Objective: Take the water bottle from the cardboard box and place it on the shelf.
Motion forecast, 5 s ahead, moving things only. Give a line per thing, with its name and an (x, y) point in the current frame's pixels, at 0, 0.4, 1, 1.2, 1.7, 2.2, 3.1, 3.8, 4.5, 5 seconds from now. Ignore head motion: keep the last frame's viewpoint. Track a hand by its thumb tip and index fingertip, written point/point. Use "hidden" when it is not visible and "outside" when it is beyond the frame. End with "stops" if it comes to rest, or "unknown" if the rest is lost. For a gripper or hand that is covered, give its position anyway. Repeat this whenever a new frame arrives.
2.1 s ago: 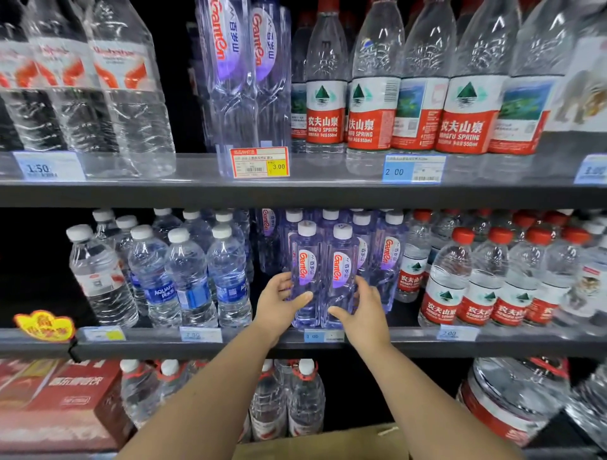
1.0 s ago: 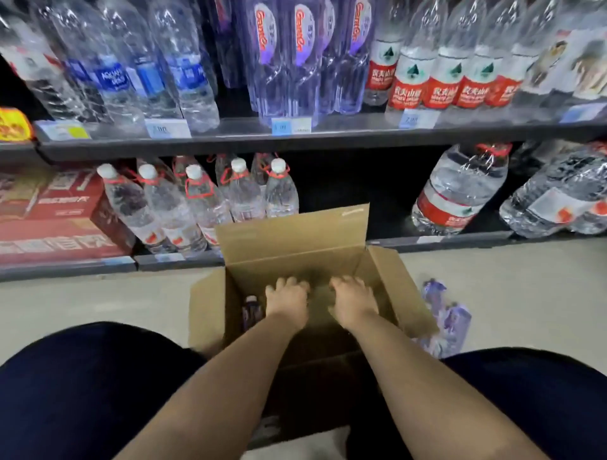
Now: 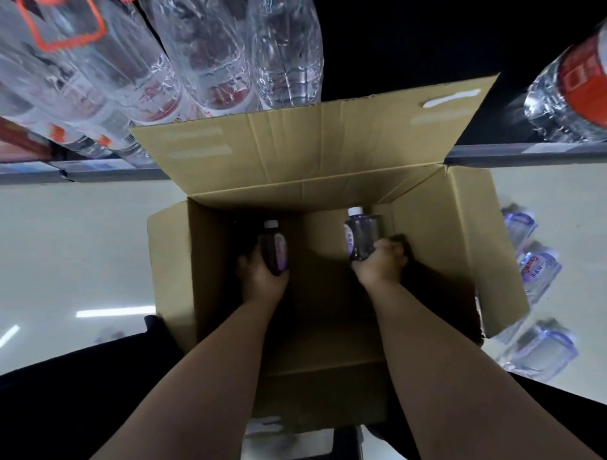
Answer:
purple Ganten water bottle: (274, 258) (287, 261) (292, 273) (286, 299) hidden hidden hidden hidden hidden hidden
purple Ganten water bottle: (361, 245) (317, 255) (339, 272) (360, 299) hidden hidden hidden hidden hidden hidden
left hand: (287, 271)/(258, 243) (305, 281)/(289, 269) (306, 286)/(310, 274) (316, 318)/(317, 288) unknown
right hand: (352, 261)/(374, 248) (309, 284)/(320, 265) (334, 292)/(335, 283) (354, 328)/(338, 296) unknown

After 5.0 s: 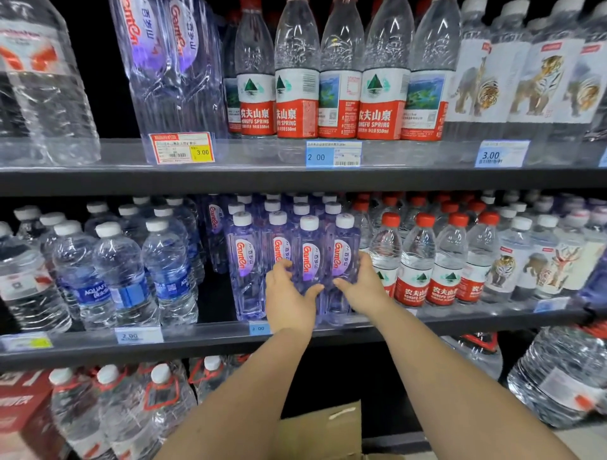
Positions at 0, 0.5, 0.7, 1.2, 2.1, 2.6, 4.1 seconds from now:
left hand: (320, 281)/(291, 262) (308, 290)/(294, 270) (313, 294)/(311, 275) outside/(483, 445) outside outside outside
right hand: (334, 281)/(351, 255) (339, 294)/(347, 269) (353, 311)/(352, 285) outside outside outside outside

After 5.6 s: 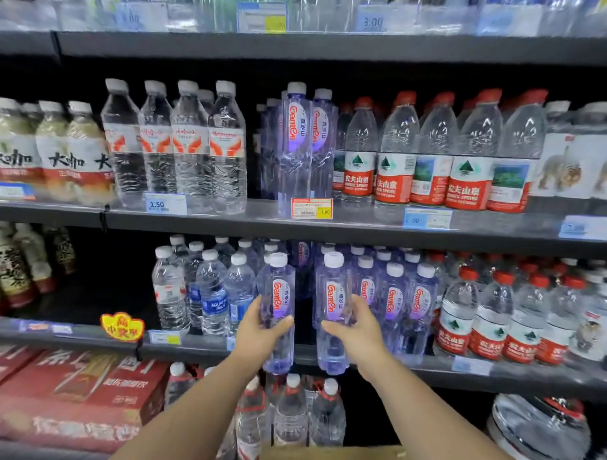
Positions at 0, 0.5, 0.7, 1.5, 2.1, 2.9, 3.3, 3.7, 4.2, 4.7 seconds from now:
purple Ganten water bottle: (278, 313) (259, 309) (254, 308) (257, 313) (249, 320) (257, 306) (260, 308) (287, 291) (306, 301) (300, 300)
purple Ganten water bottle: (333, 313) (298, 297) (295, 304) (297, 304) (295, 294) (296, 278) (296, 272) (296, 268) (297, 262) hidden
left hand: (292, 318)/(272, 295) (270, 314)/(260, 295) (266, 313)/(256, 296) (268, 318)/(259, 300) (261, 327)/(253, 310) (269, 312)/(260, 294) (271, 315)/(263, 297) (299, 300)/(286, 283) (314, 312)/(298, 289) (303, 319)/(285, 297)
right hand: (320, 321)/(344, 292) (288, 309)/(309, 281) (284, 315)/(308, 290) (291, 326)/(312, 315) (289, 320)/(301, 316) (293, 318)/(289, 296) (295, 323)/(290, 294) (310, 325)/(309, 303) (313, 338)/(317, 309) (307, 346)/(306, 316)

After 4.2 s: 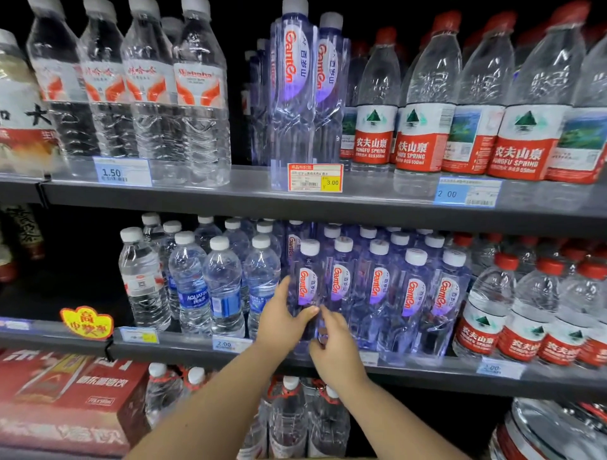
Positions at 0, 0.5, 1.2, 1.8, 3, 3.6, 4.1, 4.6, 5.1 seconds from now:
purple Ganten water bottle: (306, 294) (299, 293) (298, 274) (300, 273) (300, 273) (300, 273) (300, 273) (300, 273) hidden
purple Ganten water bottle: hidden hidden hidden hidden outside outside outside outside (321, 333)
left hand: (316, 307)/(296, 279) (303, 315)/(282, 289) (270, 333)/(274, 305) (309, 339)/(314, 315) outside outside outside outside/(495, 450) (348, 349)/(315, 308)
right hand: (314, 337)/(319, 302) (307, 347)/(306, 311) (291, 324)/(287, 302) (343, 364)/(337, 344) outside outside outside outside (315, 390)/(331, 358)

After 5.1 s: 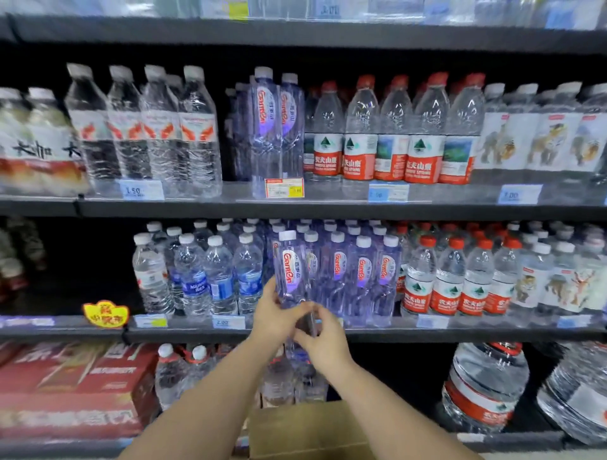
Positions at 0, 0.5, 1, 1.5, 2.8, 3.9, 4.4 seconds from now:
purple Ganten water bottle: (360, 282) (360, 282) (360, 282) (360, 282) (362, 277) (363, 269) (363, 269)
purple Ganten water bottle: (295, 296) (285, 270) stops
left hand: (314, 305)/(290, 280) (297, 281)/(271, 257) (296, 293)/(270, 271) (292, 300)/(271, 276) (335, 300)/(338, 269) (285, 302)/(281, 284) outside
right hand: (293, 335)/(303, 313) (314, 307)/(312, 290) (321, 309)/(317, 297) (338, 311)/(331, 299) (351, 302)/(373, 264) (326, 322)/(328, 295) outside

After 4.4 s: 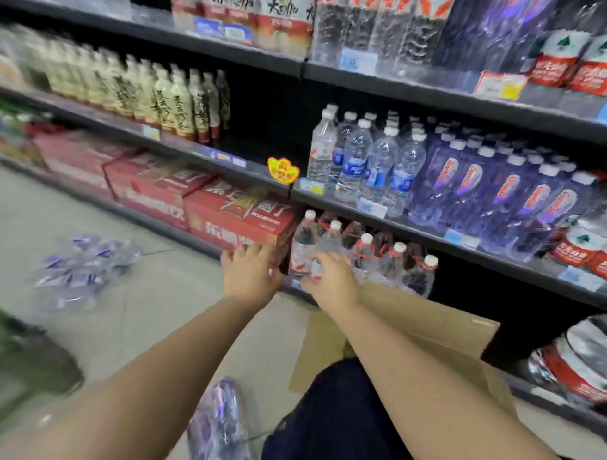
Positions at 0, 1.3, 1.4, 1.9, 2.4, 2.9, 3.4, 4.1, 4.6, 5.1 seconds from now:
purple Ganten water bottle: (555, 214) (555, 214) (555, 214) (555, 214) (555, 214) (555, 214) (555, 214) (555, 214) (544, 212) (541, 209)
purple Ganten water bottle: (229, 419) (231, 429) (233, 422) (249, 317) (432, 254) (598, 248) (591, 214) outside stops
left hand: (275, 272)/(268, 259) (199, 426)/(182, 422) (197, 422)/(182, 418) (227, 323)/(224, 315) (370, 254)/(367, 245) (588, 260)/(538, 234) (583, 233)/(546, 198) (560, 220)/(564, 206) (532, 251)/(542, 238) (531, 246)/(552, 234)
right hand: (306, 279)/(309, 261) (212, 441)/(226, 434) (218, 431)/(232, 426) (247, 337)/(251, 330) (413, 278)/(413, 264) (540, 272)/(542, 258) (549, 258)/(565, 236) (560, 246)/(587, 231) stops

